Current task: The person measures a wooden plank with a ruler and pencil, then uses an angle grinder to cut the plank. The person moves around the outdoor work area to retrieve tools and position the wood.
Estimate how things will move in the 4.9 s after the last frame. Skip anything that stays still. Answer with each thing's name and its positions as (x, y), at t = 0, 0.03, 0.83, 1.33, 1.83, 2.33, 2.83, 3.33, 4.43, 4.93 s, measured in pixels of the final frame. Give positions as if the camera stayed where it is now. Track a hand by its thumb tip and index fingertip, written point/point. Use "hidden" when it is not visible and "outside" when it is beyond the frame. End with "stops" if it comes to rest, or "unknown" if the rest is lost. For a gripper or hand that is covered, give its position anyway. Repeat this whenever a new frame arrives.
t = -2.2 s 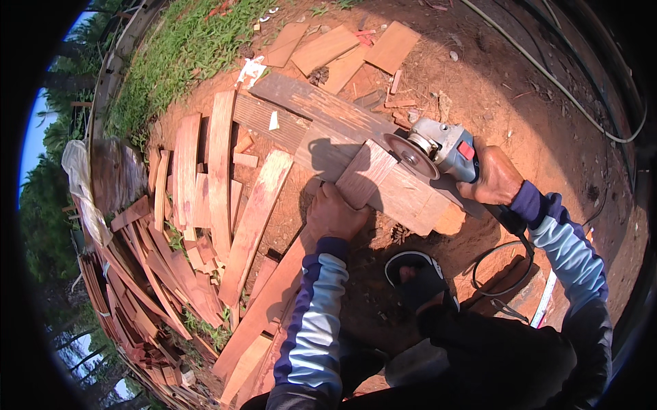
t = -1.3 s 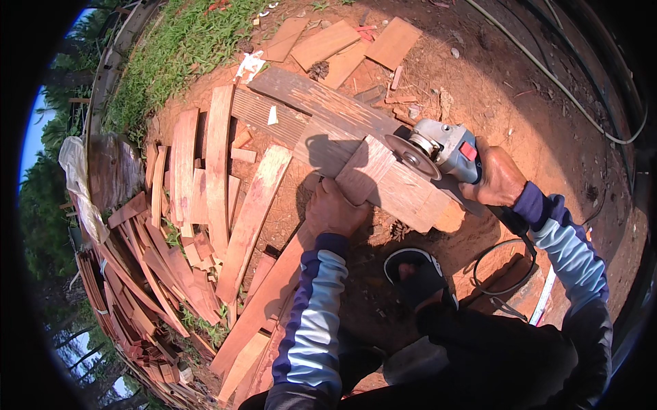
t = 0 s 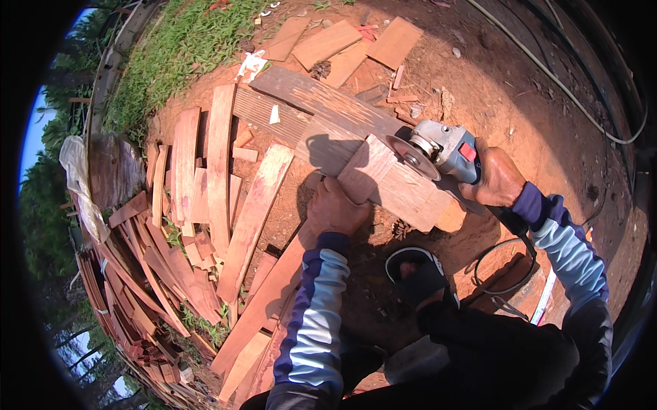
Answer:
angle grinder with black handle: (465, 162) (464, 162) (462, 161) (460, 158) (459, 155) (458, 152) (453, 148) (472, 131) (501, 138) (527, 139)
long reddish wooden plank: (281, 282) (281, 282) (279, 286) (277, 287) (277, 286) (274, 287) (273, 291) (279, 286) (274, 288) (270, 294)
left hand: (363, 200)/(335, 188) (364, 200)/(335, 188) (367, 197)/(336, 187) (365, 198)/(336, 187) (366, 199)/(338, 187) (367, 200)/(338, 186) (366, 203)/(339, 186) (367, 201)/(335, 186) (362, 201)/(330, 174) (392, 166)/(384, 135)
right hand: (465, 184)/(478, 160) (465, 183)/(478, 160) (464, 181)/(474, 156) (463, 178)/(471, 152) (460, 174)/(465, 146) (459, 172)/(462, 141) (453, 169)/(460, 139) (467, 150)/(474, 124) (492, 149)/(498, 130) (518, 145)/(521, 140)

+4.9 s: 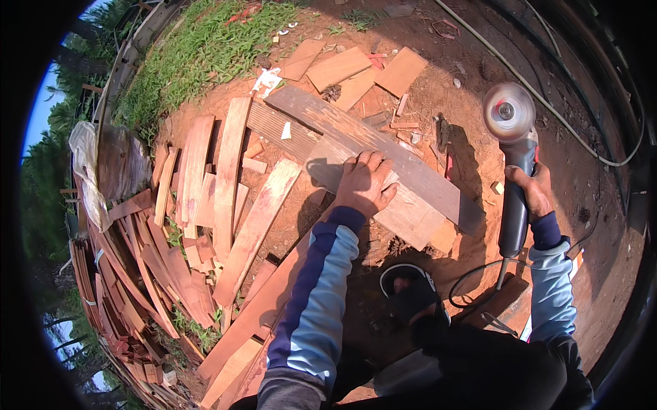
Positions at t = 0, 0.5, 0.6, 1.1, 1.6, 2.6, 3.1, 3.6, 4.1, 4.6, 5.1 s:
angle grinder with black handle: (517, 164) (520, 167) (523, 167) (520, 170) (525, 170) (521, 184) (519, 188) (521, 192) stops
long reddish wooden plank: (269, 297) (296, 265) (293, 268) (303, 256) (299, 259) (291, 276) stops
left hand: (393, 186)/(387, 158) (402, 179)/(385, 164) (400, 177)/(386, 164) (393, 174)/(386, 169) (394, 168)/(384, 163) (511, 242)/(501, 228) (481, 242)/(464, 213) (372, 205)/(343, 183) (367, 205)/(340, 185) stops
right hand: (508, 169)/(512, 164) (511, 171)/(510, 167) (511, 174)/(508, 174) (508, 173)/(507, 172) (514, 173)/(511, 172) (533, 185)/(506, 188) (505, 193)/(499, 194) (508, 196)/(503, 196) (512, 198)/(504, 198) (506, 198)/(502, 199) (507, 198)/(497, 196)

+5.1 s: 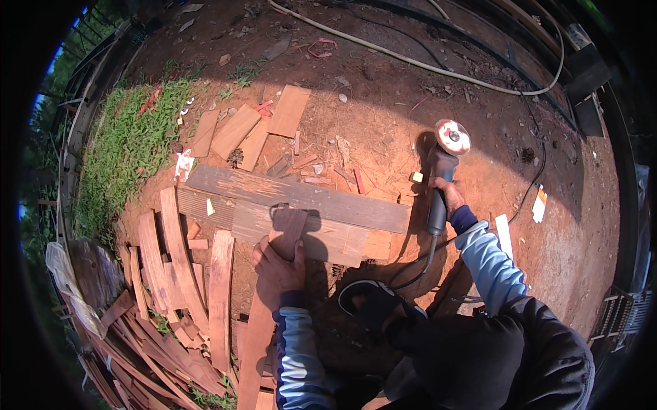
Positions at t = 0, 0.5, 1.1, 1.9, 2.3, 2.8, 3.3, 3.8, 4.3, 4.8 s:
long reddish wooden plank: (259, 328) (258, 339) (255, 352) outside outside outside outside (239, 369) hidden hidden
left hand: (298, 243)/(265, 238) (302, 243)/(269, 237) (293, 268)/(266, 252) (254, 370)/(221, 330) (264, 371)/(212, 351) (273, 345)/(209, 322) outside/(257, 401) outside unknown
right hand: (431, 183)/(423, 184) (431, 185)/(440, 189) (416, 199)/(416, 191) (260, 305)/(227, 260) (260, 353)/(221, 300) (277, 324)/(180, 340) (231, 229)/(185, 236) (313, 173)/(235, 132) unknown

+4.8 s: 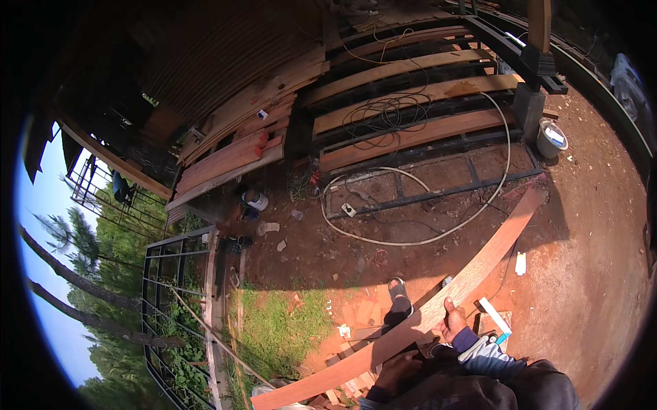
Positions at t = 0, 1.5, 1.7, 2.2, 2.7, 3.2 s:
long reddish wooden plank: (409, 333) (400, 110) (385, 84) (359, 47) (340, 28) (334, 17)
left hand: (409, 356)/(415, 355) (390, 141)/(374, 133) (384, 110)/(367, 105) (359, 50)/(353, 55) (346, 26)/(339, 30) (343, 11)/(331, 17)
right hand: (448, 295)/(438, 301) (400, 97)/(398, 101) (386, 70)/(385, 77) (389, 38)/(389, 43) (424, 30)/(426, 32) (390, 3)/(392, 4)

